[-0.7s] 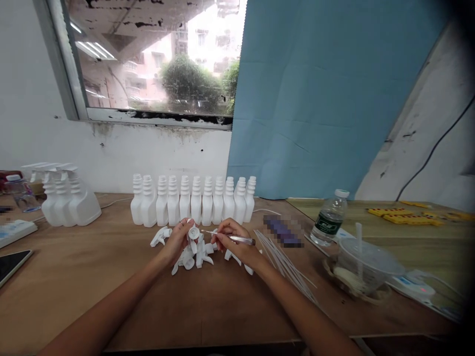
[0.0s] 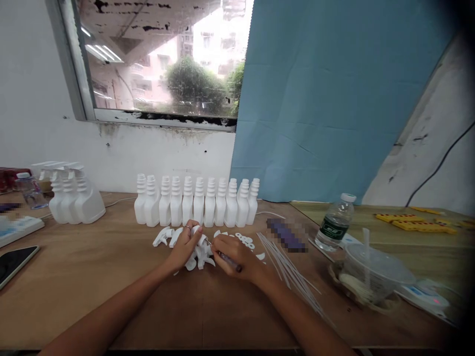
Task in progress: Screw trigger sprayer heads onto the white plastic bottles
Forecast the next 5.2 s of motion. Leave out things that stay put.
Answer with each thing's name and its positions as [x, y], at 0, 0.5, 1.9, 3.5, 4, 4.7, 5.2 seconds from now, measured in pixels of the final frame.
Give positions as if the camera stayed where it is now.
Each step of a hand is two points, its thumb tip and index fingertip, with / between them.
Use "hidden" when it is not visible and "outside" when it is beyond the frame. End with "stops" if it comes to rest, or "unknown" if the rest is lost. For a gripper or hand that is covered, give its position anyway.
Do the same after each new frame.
white plastic bottle: [89, 203] [89, 203] [90, 201] [208, 233] [195, 240] [105, 184] [102, 194]
white trigger sprayer head: [200, 237] [198, 237] [144, 237] stops
white trigger sprayer head: [75, 169] [75, 169] [78, 171] [270, 217] [264, 236] [292, 198] [322, 179]
small screwdriver: [226, 259] [225, 260] [272, 219] hidden [240, 220] [299, 207] [341, 198]
translucent dip tube: hidden hidden hidden hidden hidden [270, 248] [316, 240]
left hand: [203, 228]/[200, 231] [202, 222]/[200, 232] [104, 212]/[88, 214] [184, 225]/[190, 221] [182, 226]/[188, 241] [104, 197]/[118, 197] [105, 208]/[100, 208]
right hand: [218, 251]/[219, 258] [211, 253]/[203, 255] [257, 215]/[254, 218] [257, 219]/[248, 213] [257, 241]/[254, 228] [293, 199]/[281, 198] [312, 183]/[307, 187]

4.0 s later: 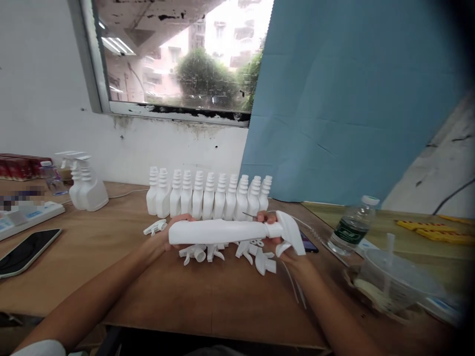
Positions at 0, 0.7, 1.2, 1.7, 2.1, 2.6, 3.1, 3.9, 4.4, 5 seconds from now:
white plastic bottle: [212, 232] [123, 174] [118, 184] [134, 191] [138, 192] [142, 192] stops
white trigger sprayer head: [287, 232] [315, 198] [351, 178] [317, 189] [316, 189] [308, 201] [287, 200] [202, 213] stops
small screwdriver: [254, 217] [318, 207] [365, 199] [348, 201] [336, 202] [323, 213] [298, 218] [252, 229] [234, 232] [228, 244]
translucent dip tube: hidden [283, 247] [333, 242] [322, 253] [329, 258] [316, 260] hidden hidden hidden hidden
left hand: [194, 219]/[199, 234] [120, 187]/[133, 188] [120, 197]/[115, 197] [136, 206]/[128, 206] [142, 208]/[135, 206] [148, 208]/[140, 205] [139, 193]/[134, 189] [200, 215]/[201, 213] [203, 211]/[199, 213] [205, 214]/[199, 211]
right hand: [271, 238]/[268, 225] [311, 199]/[297, 197] [333, 182]/[326, 186] [306, 194]/[311, 202] [305, 197]/[308, 199] [298, 204]/[307, 213] [278, 207]/[280, 207] [235, 219]/[231, 227] [228, 231]/[219, 226] [225, 242]/[213, 237]

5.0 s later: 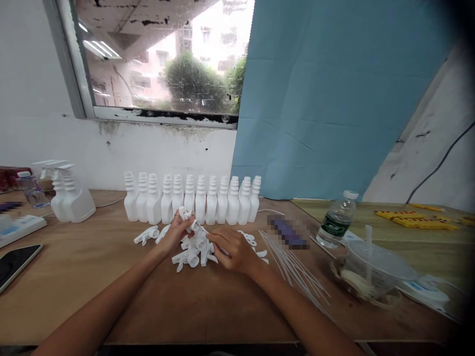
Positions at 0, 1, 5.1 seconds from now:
white plastic bottle: [79, 202] [79, 202] [103, 157]
white trigger sprayer head: [188, 219] [191, 230] [129, 244]
white trigger sprayer head: [65, 168] [65, 168] [102, 107]
small screwdriver: [220, 246] [217, 257] [282, 213]
left hand: [195, 217]/[190, 215] [198, 220]/[195, 227] [110, 186]/[92, 180]
right hand: [216, 244]/[204, 240] [209, 256]/[201, 247] [277, 203]/[270, 215]

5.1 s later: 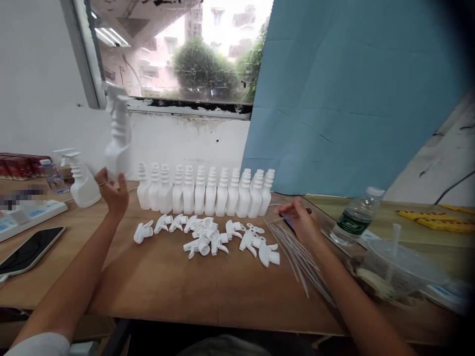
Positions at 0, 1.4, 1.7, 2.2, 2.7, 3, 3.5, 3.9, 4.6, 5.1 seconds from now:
white plastic bottle: [118, 146] [147, 153] [96, 158] [129, 184] hidden hidden hidden hidden hidden hidden
white trigger sprayer head: [117, 96] [435, 158] [366, 167] [307, 190] [289, 202] [247, 201] [208, 213] [207, 214] [207, 222] [206, 218]
small screwdriver: [298, 208] [354, 199] hidden hidden hidden [261, 208] [257, 221] [239, 224] [244, 227] [231, 239]
translucent dip tube: hidden [340, 221] [344, 249] [348, 274] hidden hidden hidden hidden hidden hidden
left hand: [124, 175]/[108, 169] [132, 172]/[153, 175] [110, 178]/[94, 174] [132, 198]/[121, 195] [132, 195]/[129, 195] [168, 185]/[168, 184] [206, 206]/[208, 209] [206, 205]/[203, 210] [213, 215]/[206, 218] [207, 208]/[207, 220]
right hand: [294, 197]/[285, 210] [403, 162]/[407, 161] [355, 174]/[345, 176] [301, 200]/[305, 205] [287, 208]/[285, 205] [252, 205]/[251, 195] [263, 203]/[242, 203] [233, 224]/[223, 220] [235, 225]/[230, 234] [223, 239]/[211, 234]

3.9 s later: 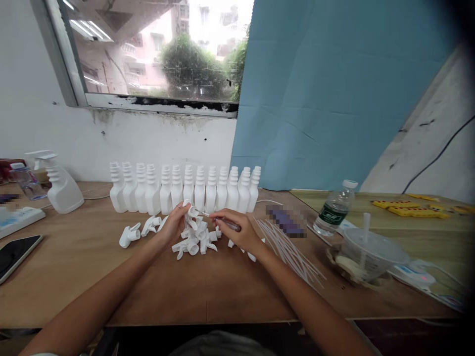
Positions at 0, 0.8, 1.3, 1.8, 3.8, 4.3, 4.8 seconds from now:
white plastic bottle: [64, 192] [64, 192] [64, 192] [64, 192] [212, 213] [211, 292] [78, 174]
white trigger sprayer head: [192, 214] [193, 222] [192, 218] hidden hidden [158, 240] [158, 240]
white trigger sprayer head: [44, 158] [44, 158] [44, 158] [44, 158] [284, 204] [351, 255] [329, 171]
small screwdriver: [226, 222] [231, 224] [217, 237] [243, 211] hidden [270, 205] hidden
left hand: [193, 205]/[191, 210] [201, 214]/[193, 217] [194, 207]/[195, 220] [178, 204]/[174, 205] [191, 232]/[200, 220] unknown
right hand: [219, 222]/[210, 219] [222, 223]/[217, 231] [210, 238]/[198, 233] [237, 212]/[228, 214] [254, 214]/[256, 208] [329, 292]/[278, 248] [312, 180]/[298, 183]

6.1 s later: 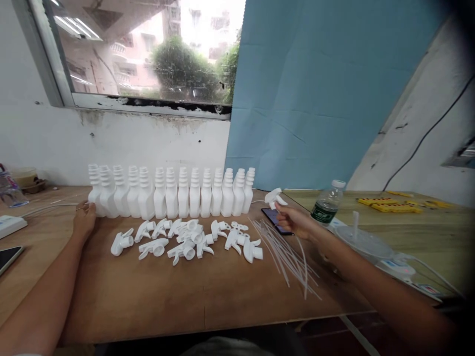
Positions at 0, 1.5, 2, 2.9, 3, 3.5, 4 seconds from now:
white trigger sprayer head: [275, 197] [184, 221] [190, 224] [189, 227] [193, 229] [194, 236] [190, 229]
small screwdriver: hidden [225, 224] [217, 247] [220, 249] [226, 244] [232, 235] [222, 250]
left hand: [93, 204]/[89, 203] [187, 209]/[184, 218] [192, 213]/[188, 215] [192, 215]/[186, 219] [194, 217]/[188, 221] [199, 225]/[197, 228] [196, 215]/[193, 221]
right hand: [271, 202]/[277, 210] [231, 222]/[217, 228] [210, 245]/[204, 247] [211, 243]/[203, 247] [215, 238]/[207, 245] [223, 230]/[229, 249] [209, 244]/[196, 242]

